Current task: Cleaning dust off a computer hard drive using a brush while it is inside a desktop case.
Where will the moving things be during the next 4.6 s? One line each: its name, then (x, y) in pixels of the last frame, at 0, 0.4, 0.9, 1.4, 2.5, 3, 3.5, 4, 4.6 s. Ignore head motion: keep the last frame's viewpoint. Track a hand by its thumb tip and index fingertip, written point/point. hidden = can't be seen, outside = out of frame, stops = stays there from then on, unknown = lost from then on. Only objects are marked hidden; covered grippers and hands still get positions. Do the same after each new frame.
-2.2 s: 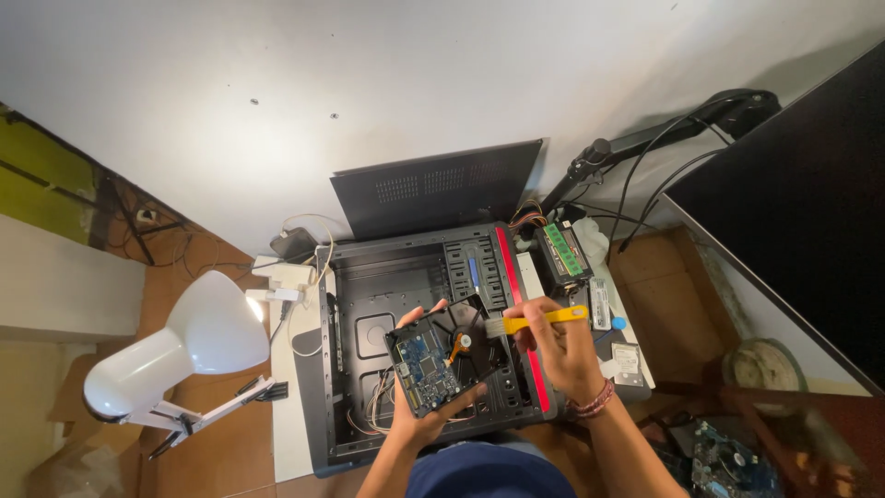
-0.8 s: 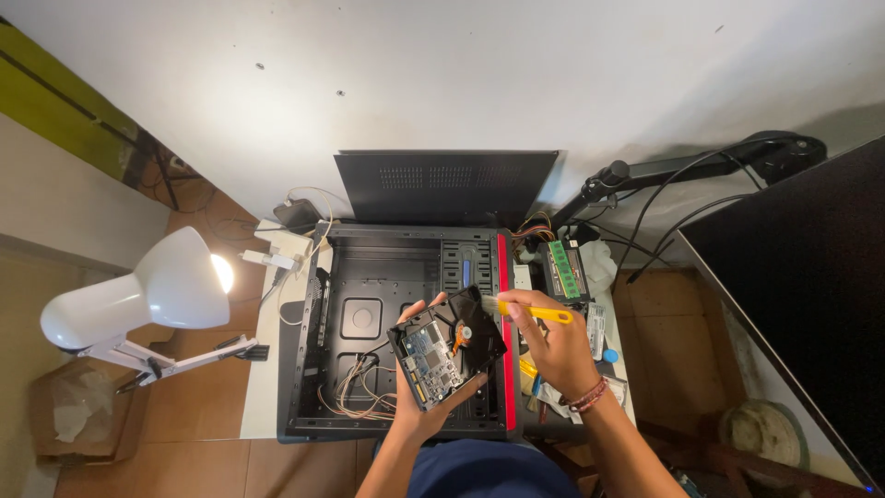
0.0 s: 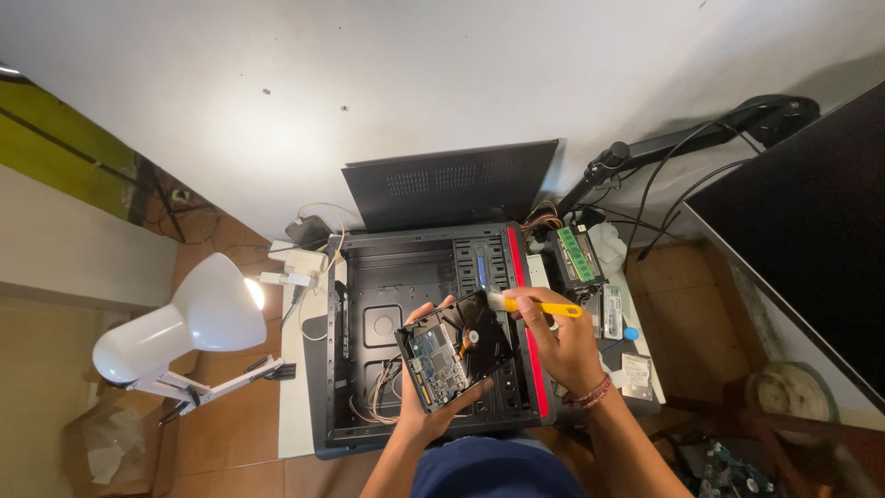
hard drive with blue circuit board: (452, 350) (431, 356) (411, 359) (412, 353) (477, 338) (482, 339) (460, 340) (431, 344) (420, 352)
yellow-handled brush: (534, 306) (506, 326) (504, 333) (506, 341) (557, 313) (561, 313) (540, 332) (510, 320) (479, 325)
left hand: (490, 390)/(440, 306) (465, 395)/(421, 308) (444, 402)/(400, 313) (453, 394)/(403, 309) (525, 368)/(458, 299) (531, 367)/(460, 301) (510, 372)/(443, 301) (471, 381)/(415, 302) (453, 393)/(408, 304)
right hand: (524, 300)/(510, 296) (497, 318)/(483, 317) (495, 324)/(489, 324) (494, 332)/(487, 336) (543, 308)/(539, 316) (548, 309)/(542, 310) (517, 333)/(514, 332) (494, 314)/(485, 308) (462, 320)/(456, 311)

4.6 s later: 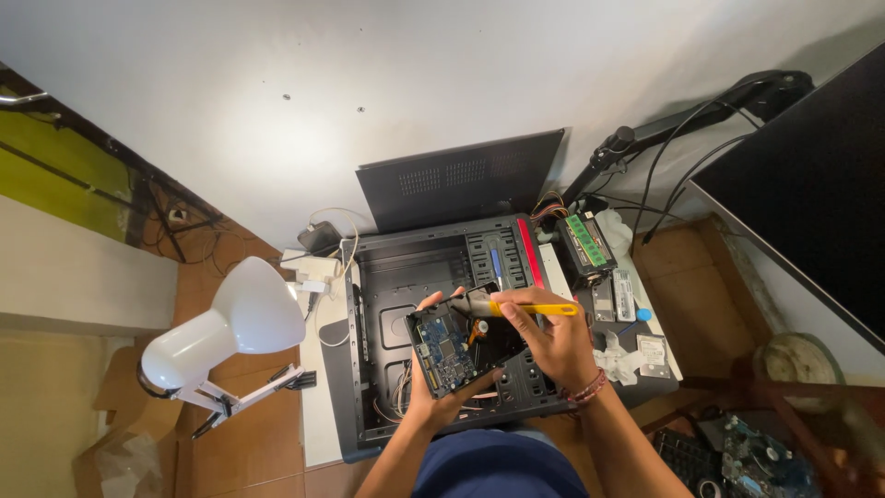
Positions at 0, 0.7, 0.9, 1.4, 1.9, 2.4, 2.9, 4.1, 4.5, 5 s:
hard drive with blue circuit board: (463, 342) (458, 332) (468, 335) (487, 330) (500, 327) (508, 323) (496, 325) (453, 333) stops
yellow-handled brush: (523, 308) (521, 349) (533, 333) (561, 326) (569, 316) (569, 321) (566, 318) (549, 320) (536, 322) (536, 317)
left hand: (501, 379)/(446, 295) (498, 370)/(440, 291) (511, 370)/(450, 292) (530, 363)/(466, 289) (546, 354)/(480, 288) (554, 354)/(482, 285) (544, 355)/(472, 286) (495, 369)/(436, 291) stops
right hand: (506, 304)/(498, 297) (506, 359)/(500, 359) (517, 336)/(513, 335) (546, 335)/(545, 349) (554, 321)/(557, 334) (553, 327)/(551, 331) (547, 322)/(542, 327) (532, 316)/(523, 334) (522, 314)/(522, 324) (516, 315)/(522, 317)

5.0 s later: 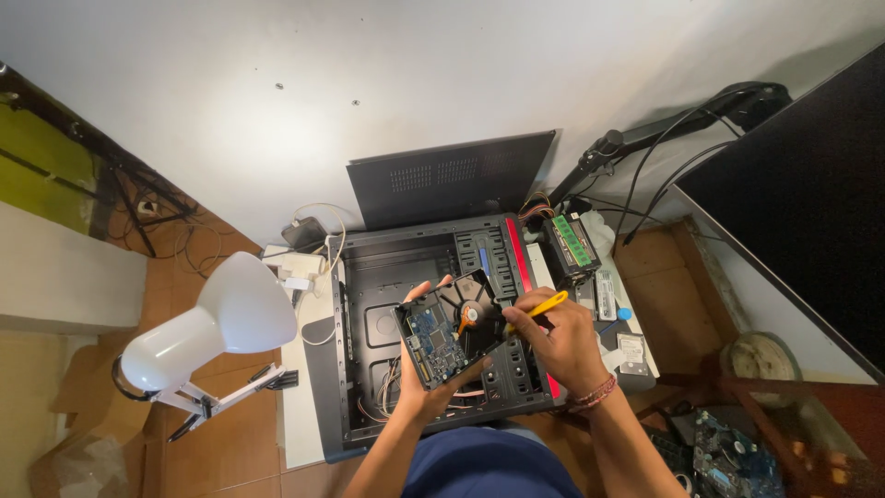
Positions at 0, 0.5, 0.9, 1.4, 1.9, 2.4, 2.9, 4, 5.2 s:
hard drive with blue circuit board: (451, 328) (460, 328) (466, 326) (468, 318) (474, 316) (476, 317) (467, 308) (460, 324) (470, 330)
yellow-handled brush: (530, 314) (562, 296) (576, 279) (589, 271) (588, 258) (584, 263) (587, 290) (520, 328) (523, 299)
left hand: (491, 364)/(432, 286) (498, 364)/(438, 285) (504, 360)/(441, 285) (480, 352)/(480, 333) (488, 346)/(490, 322) (489, 350)/(486, 339) (494, 335)/(477, 314) (496, 362)/(445, 277) (502, 367)/(446, 285)
right hand: (510, 312)/(516, 314) (544, 290)/(540, 303) (568, 273)/(554, 270) (581, 273)/(570, 266) (576, 261)/(565, 255) (573, 267)/(562, 258) (577, 295)/(566, 285) (503, 334)/(496, 331) (514, 300)/(502, 297)

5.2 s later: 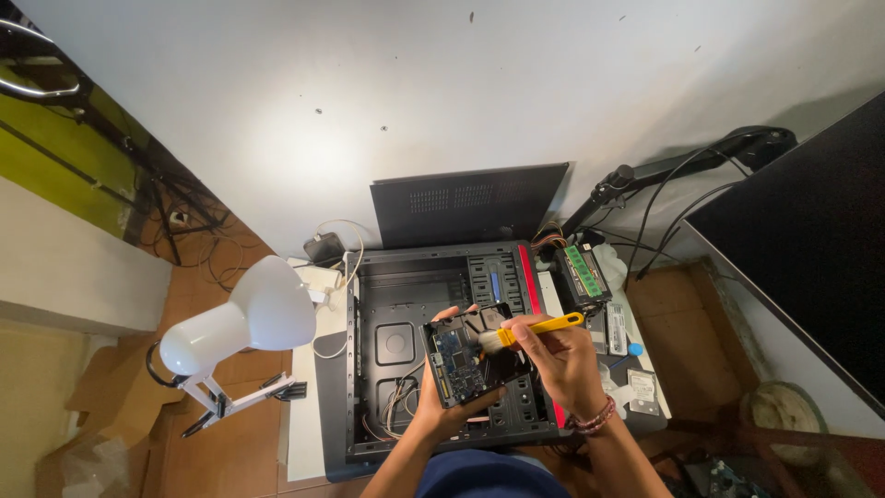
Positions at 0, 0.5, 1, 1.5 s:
hard drive with blue circuit board: (476, 356) (490, 363) (483, 369) (495, 366)
yellow-handled brush: (530, 329) (535, 322) (598, 317) (585, 366)
left hand: (505, 395)/(456, 310) (524, 402)/(472, 316) (519, 401)/(465, 330) (534, 391)/(473, 334)
right hand: (520, 330)/(509, 326) (524, 322)/(515, 318) (587, 326)/(596, 333) (579, 380)/(586, 368)

